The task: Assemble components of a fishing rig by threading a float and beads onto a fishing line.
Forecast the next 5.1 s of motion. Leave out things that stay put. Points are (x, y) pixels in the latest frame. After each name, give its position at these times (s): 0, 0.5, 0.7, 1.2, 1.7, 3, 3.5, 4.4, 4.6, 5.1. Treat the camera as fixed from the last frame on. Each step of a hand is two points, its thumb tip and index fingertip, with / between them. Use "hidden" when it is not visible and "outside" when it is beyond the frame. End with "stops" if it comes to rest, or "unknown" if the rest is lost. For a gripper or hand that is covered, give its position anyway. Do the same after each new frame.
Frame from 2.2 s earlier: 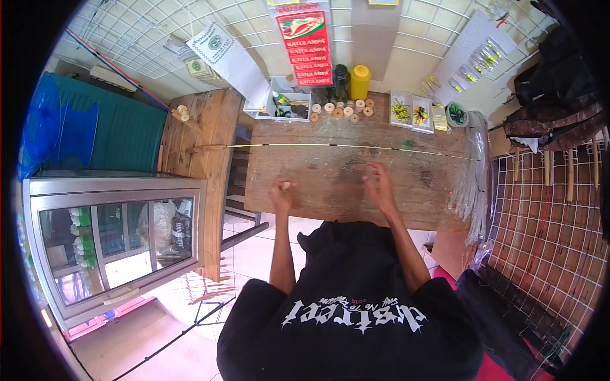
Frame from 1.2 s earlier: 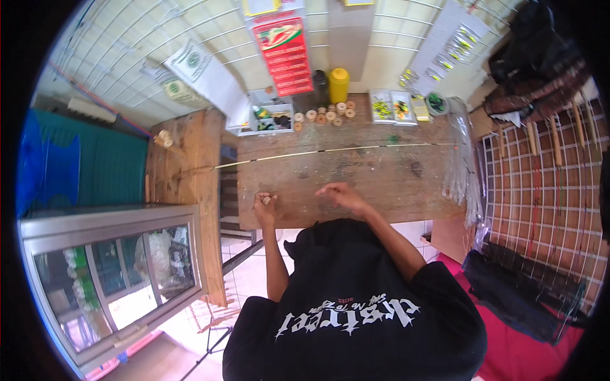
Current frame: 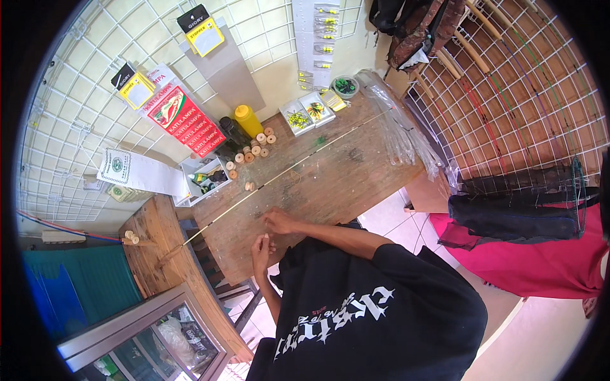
thin cream fishing rod: (260, 187) (260, 187) (260, 187) (260, 187) (260, 187) (305, 156) (313, 130) (315, 136) stops
small wooden line spool: (250, 187) (250, 187) (247, 199) (290, 199) stops
small orange-tipped float: hidden hidden hidden hidden hidden hidden (408, 89) (421, 79) (424, 75) (418, 68)
left hand: (266, 234)/(272, 237) (275, 237)/(281, 239) (279, 242)/(285, 245) (261, 256)/(265, 259) (254, 246)/(246, 247) (351, 132)/(348, 132) (363, 106)/(356, 104) (369, 98)/(364, 100) (368, 99)/(364, 101) (365, 92)/(362, 93)
right hand: (267, 225)/(263, 221) (265, 205)/(256, 187) (255, 208)/(247, 195) (290, 207)/(286, 195) (392, 118)/(393, 117) (387, 114)/(385, 111) (409, 103)/(411, 95) (424, 81)/(422, 75) (431, 77)/(420, 69) (431, 78)/(431, 74)

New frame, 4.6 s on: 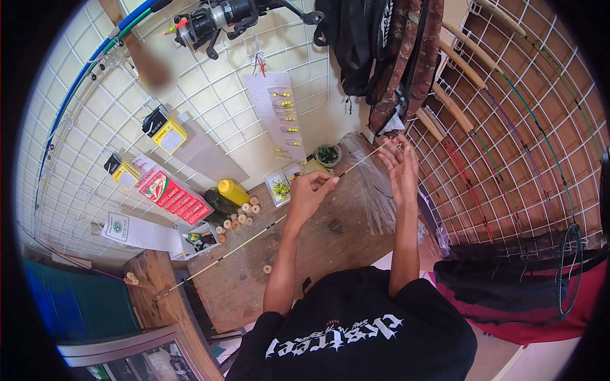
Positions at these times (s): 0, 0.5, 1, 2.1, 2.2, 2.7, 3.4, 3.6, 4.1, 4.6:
right hand: (405, 146)/(396, 136) (406, 147)/(408, 140) (408, 140)/(405, 135) (357, 178)/(360, 170) (358, 176)/(360, 168) (357, 176)/(356, 169) (354, 182)/(353, 175) (355, 182)/(354, 176) (357, 186)/(355, 179) (384, 168)/(387, 160)

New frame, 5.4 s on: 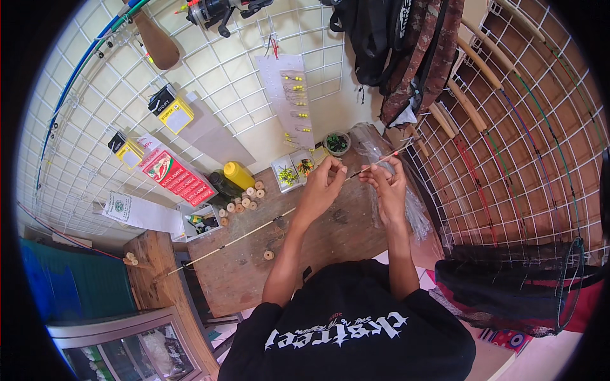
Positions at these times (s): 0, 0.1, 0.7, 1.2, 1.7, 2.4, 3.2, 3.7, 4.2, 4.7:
thin cream fishing rod: (277, 218) (278, 217) (277, 215) (271, 212) (270, 211) (268, 212) (265, 210) stops
small orange-tipped float: (399, 155) (399, 156) (405, 153) (401, 145) (403, 143) (421, 140) (417, 143) (415, 144) (392, 146) (404, 143)
left hand: (345, 170)/(340, 173) (347, 170)/(341, 172) (353, 184)/(348, 175) (347, 175)/(342, 173) (343, 171)/(340, 172) (340, 169)/(338, 173) (337, 165)/(333, 168) (335, 161)/(330, 165) (335, 163)/(331, 164) (338, 170)/(334, 165)
right hand: (375, 167)/(379, 159) (374, 166)/(377, 160) (373, 164)/(374, 161) (370, 157)/(370, 154) (357, 167)/(361, 155) (354, 170)/(360, 161) (402, 145)/(399, 136) (408, 158)/(397, 157) (364, 166)/(355, 161) (357, 176)/(355, 167)

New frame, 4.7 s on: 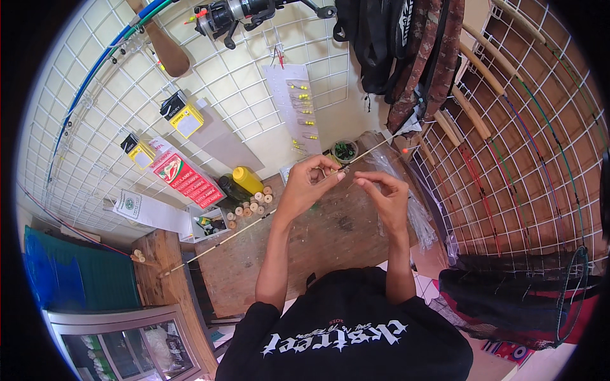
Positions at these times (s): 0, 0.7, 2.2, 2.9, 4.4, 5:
small orange-tipped float: (405, 150) (409, 142) (400, 142) (387, 137) (378, 143) (375, 146)
left hand: (340, 177)/(337, 172) (340, 178)/(337, 173) (339, 173)/(334, 166) (346, 176)/(341, 166) (353, 156)/(349, 153) (351, 157)/(347, 154)
right hand: (359, 184)/(357, 175) (359, 167)/(365, 161) (348, 167)/(348, 163) (350, 170)/(351, 164) (362, 161)/(365, 163) (363, 154)/(363, 149)

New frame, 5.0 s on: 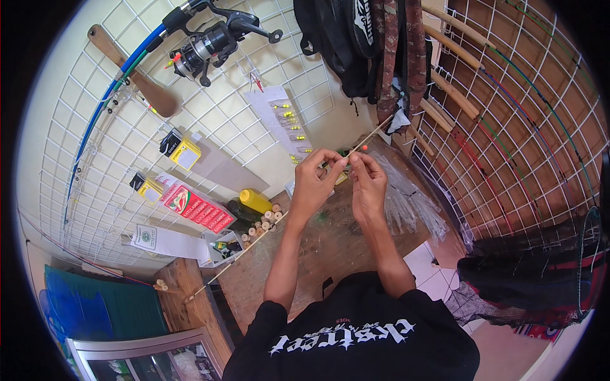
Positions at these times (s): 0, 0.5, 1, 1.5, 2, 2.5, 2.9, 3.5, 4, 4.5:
small orange-tipped float: (364, 149) (365, 150) (367, 151) (368, 149) (368, 152) (366, 157) (366, 156) (370, 164) (375, 161) (369, 163)
left hand: (342, 163)/(338, 161) (343, 162)/(337, 160) (345, 163)/(339, 158) (345, 163)/(340, 158) (347, 165)/(340, 150) (349, 165)/(343, 150) (350, 162)/(344, 150) (353, 161)/(354, 159) (351, 164)/(347, 151) (353, 158)/(350, 149)
right hand: (354, 158)/(353, 153) (354, 159)/(353, 156) (356, 161)/(357, 157) (354, 165)/(356, 159) (354, 164)/(352, 163) (352, 171)/(355, 167) (355, 169)/(359, 164) stops

